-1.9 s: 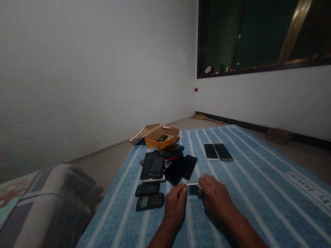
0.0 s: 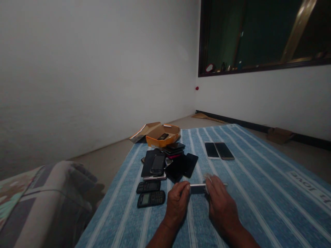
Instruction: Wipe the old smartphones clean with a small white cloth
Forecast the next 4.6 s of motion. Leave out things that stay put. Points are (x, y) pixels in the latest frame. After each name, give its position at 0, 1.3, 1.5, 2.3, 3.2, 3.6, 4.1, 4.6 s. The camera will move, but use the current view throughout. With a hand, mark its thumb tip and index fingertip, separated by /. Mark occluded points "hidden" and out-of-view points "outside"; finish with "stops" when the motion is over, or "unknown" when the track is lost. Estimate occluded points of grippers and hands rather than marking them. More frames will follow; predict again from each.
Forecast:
white smartphone: (203, 189) (211, 186) (211, 186) (211, 186) (212, 186) (212, 186) (202, 191) (213, 186)
small white cloth: (207, 179) (195, 184) (194, 184) (196, 186) (196, 191) (197, 196) (204, 191) (196, 195)
left hand: (188, 185)/(192, 186) (191, 189)/(196, 192) (192, 189)/(196, 191) (192, 191)/(197, 185) (193, 190)/(197, 189) (193, 189)/(198, 190) (194, 190)/(199, 190) (193, 190)/(198, 182)
right hand: (214, 194)/(204, 178) (205, 197)/(193, 188) (203, 199)/(192, 188) (205, 199)/(194, 188) (204, 201)/(192, 190) (204, 199)/(192, 190) (211, 193)/(200, 184) (204, 198)/(192, 188)

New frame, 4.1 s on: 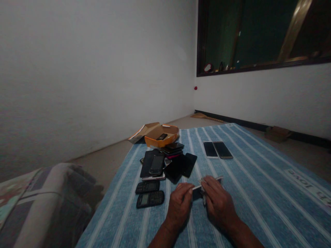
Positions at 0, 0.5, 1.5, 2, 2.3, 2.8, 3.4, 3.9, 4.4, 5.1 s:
white smartphone: (201, 190) (211, 185) (200, 191) (203, 190) (211, 184) (204, 189) (210, 185) (203, 189) (207, 188) (204, 190)
small white cloth: (203, 190) (195, 194) (204, 191) (214, 187) (195, 195) (215, 188) (195, 195) (213, 187) (198, 189) (217, 185)
left hand: (193, 189)/(198, 189) (192, 189)/(196, 182) (191, 189)/(197, 183) (191, 189)/(197, 184) (192, 189)/(198, 183) (191, 188)/(197, 183) (192, 189)/(197, 181) (191, 188)/(197, 183) (191, 189)/(198, 186) (191, 188)/(197, 186)
right hand: (209, 192)/(199, 183) (202, 197)/(190, 188) (211, 193)/(200, 184) (218, 187)/(210, 177) (204, 199)/(192, 188) (219, 185)/(211, 175) (203, 200)/(191, 187) (218, 186)/(210, 176) (206, 196)/(195, 185) (222, 183)/(214, 172)

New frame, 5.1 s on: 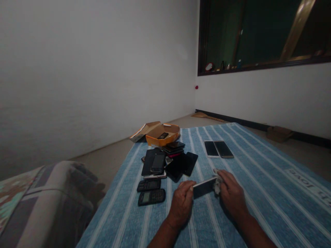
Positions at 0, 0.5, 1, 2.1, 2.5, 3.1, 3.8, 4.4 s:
small white cloth: (217, 184) (219, 184) (220, 184) (221, 185) (221, 184) (219, 184) (199, 195) (199, 197)
left hand: (192, 187)/(198, 185) (192, 187)/(199, 185) (192, 187)/(199, 185) (192, 186)/(200, 187) (192, 187)/(200, 186) (192, 187)/(200, 187) (193, 190)/(194, 176) (195, 189)/(200, 185)

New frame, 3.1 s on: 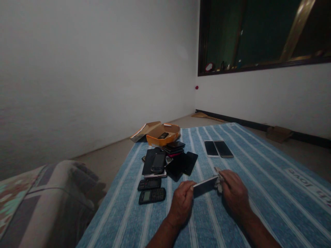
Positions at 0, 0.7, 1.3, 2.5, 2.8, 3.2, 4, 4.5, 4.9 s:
white smartphone: (205, 187) (208, 186) (210, 186) (208, 189) (209, 188) (210, 189) (210, 189) (210, 189) (205, 194)
small white cloth: (219, 183) (198, 194) (199, 196) (200, 194) (200, 194) (201, 194) (201, 194) (202, 194) (212, 189)
left hand: (192, 186)/(200, 186) (193, 188)/(194, 176) (194, 188)/(199, 184) (198, 190)/(198, 185) (197, 190)/(200, 187) (199, 191)/(200, 186) (200, 190)/(201, 186) (200, 192)/(198, 185) (200, 191)/(202, 189)
right hand: (223, 180)/(216, 172) (203, 194)/(194, 189) (200, 193)/(193, 189) (205, 194)/(196, 188) (205, 193)/(196, 187) (206, 194)/(196, 188) (206, 193)/(197, 188) (207, 193)/(198, 189) (217, 184)/(208, 180)

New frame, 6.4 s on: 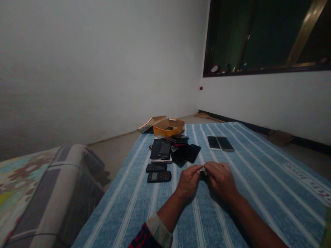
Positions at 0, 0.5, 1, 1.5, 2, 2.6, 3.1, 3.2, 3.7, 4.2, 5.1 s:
white smartphone: (206, 174) (207, 175) (212, 171) (213, 171) (213, 170) (212, 170) (212, 170) (212, 170) (210, 171) (207, 173) (206, 173)

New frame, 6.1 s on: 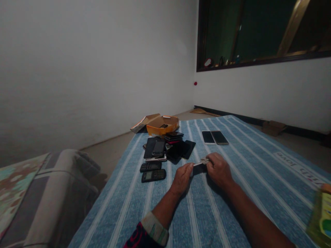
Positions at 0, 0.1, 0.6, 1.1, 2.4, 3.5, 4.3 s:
white smartphone: (202, 169) (200, 169) (206, 167) (207, 171) (197, 182) (200, 178) (202, 179)
small white cloth: (205, 161) (202, 162) (196, 165) (194, 169) (199, 172) (187, 179) (190, 179)
left hand: (193, 163)/(198, 170) (193, 163)/(198, 170) (193, 163)/(195, 172) (191, 168)/(193, 177) (185, 177)/(185, 189) (186, 178)/(188, 188) (187, 177)/(194, 179)
right hand: (210, 162)/(206, 163) (207, 163)/(203, 165) (200, 166)/(195, 168) (199, 171)/(194, 173) (205, 173)/(199, 172) (192, 181)/(185, 181) (195, 180)/(189, 180)

